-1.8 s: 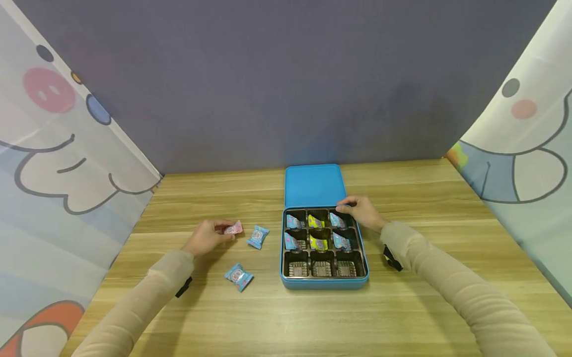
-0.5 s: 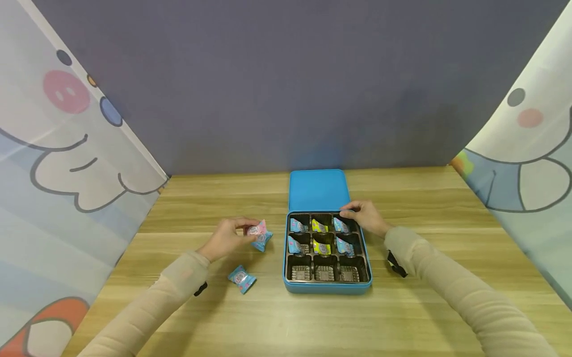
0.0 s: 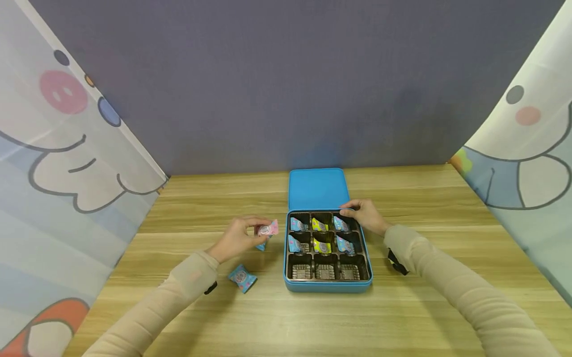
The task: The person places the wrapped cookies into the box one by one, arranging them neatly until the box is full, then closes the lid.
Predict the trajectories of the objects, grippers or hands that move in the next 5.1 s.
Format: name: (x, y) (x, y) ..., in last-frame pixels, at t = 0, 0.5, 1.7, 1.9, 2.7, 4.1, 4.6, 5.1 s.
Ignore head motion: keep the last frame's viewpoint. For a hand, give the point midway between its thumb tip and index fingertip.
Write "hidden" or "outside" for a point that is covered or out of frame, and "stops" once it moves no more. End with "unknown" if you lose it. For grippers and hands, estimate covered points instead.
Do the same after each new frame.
pink wrapped cookie: (269, 229) (281, 236) (292, 252) (293, 252) (291, 256) (297, 258) (301, 262) (303, 266)
left hand: (267, 235) (280, 242) (293, 260) (293, 261) (292, 263) (298, 266) (300, 270) (303, 273)

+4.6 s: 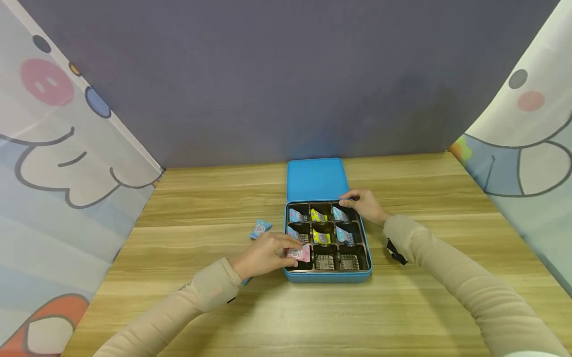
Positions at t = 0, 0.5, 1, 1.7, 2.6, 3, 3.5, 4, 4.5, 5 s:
left hand: (300, 261) (302, 264) (304, 265) (304, 265) (306, 266) (306, 265) (300, 258) (286, 239) (266, 223) (255, 228)

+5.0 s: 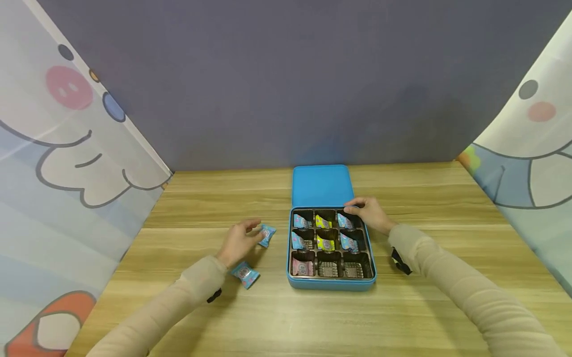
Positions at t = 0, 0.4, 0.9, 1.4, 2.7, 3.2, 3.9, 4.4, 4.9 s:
blue wrapped cookie: (266, 235) (267, 233) (267, 232) (264, 233) (266, 231) (267, 228) (276, 227) (293, 236) (310, 243)
left hand: (260, 232) (263, 236) (264, 237) (264, 240) (264, 237) (265, 233) (276, 232) (292, 241) (310, 248)

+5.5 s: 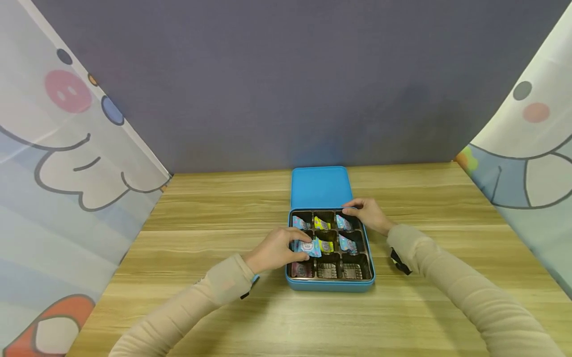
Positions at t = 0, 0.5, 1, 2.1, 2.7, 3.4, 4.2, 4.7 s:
blue wrapped cookie: (309, 248) (318, 255) (324, 261) (330, 267) stops
left hand: (311, 253) (320, 260) (326, 266) (333, 272) (333, 270) (326, 261) (305, 249) (289, 242)

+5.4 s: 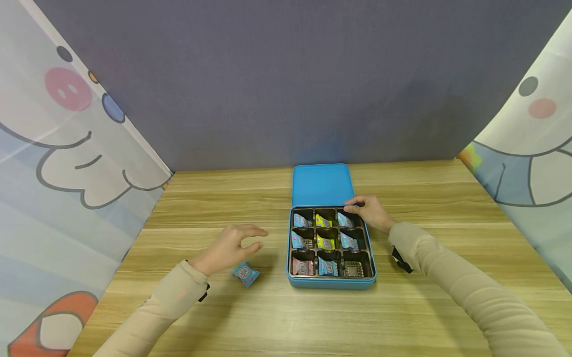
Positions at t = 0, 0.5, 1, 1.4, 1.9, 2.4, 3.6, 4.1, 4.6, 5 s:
blue wrapped cookie: (246, 274) (246, 274) (246, 274) (245, 275) (246, 273) (249, 272) (260, 257) (265, 257) (280, 257) (292, 255)
left hand: (263, 244) (251, 251) (247, 269) (245, 277) (245, 281) (245, 280) (259, 263) (266, 260) (280, 258) (295, 257)

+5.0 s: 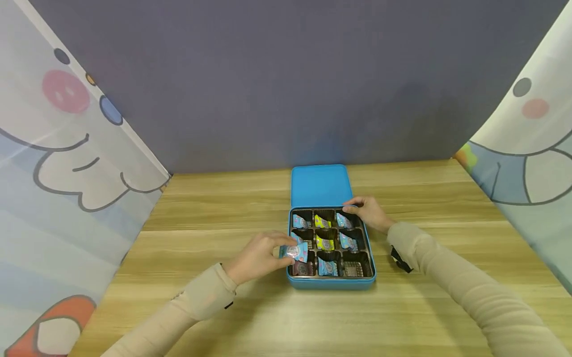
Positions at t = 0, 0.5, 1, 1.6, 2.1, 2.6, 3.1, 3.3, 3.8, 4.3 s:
blue wrapped cookie: (295, 252) (312, 255) (324, 253) (336, 258) (350, 262) (355, 262) stops
left hand: (295, 258) (315, 261) (328, 258) (339, 264) (354, 268) (359, 269) (365, 271) stops

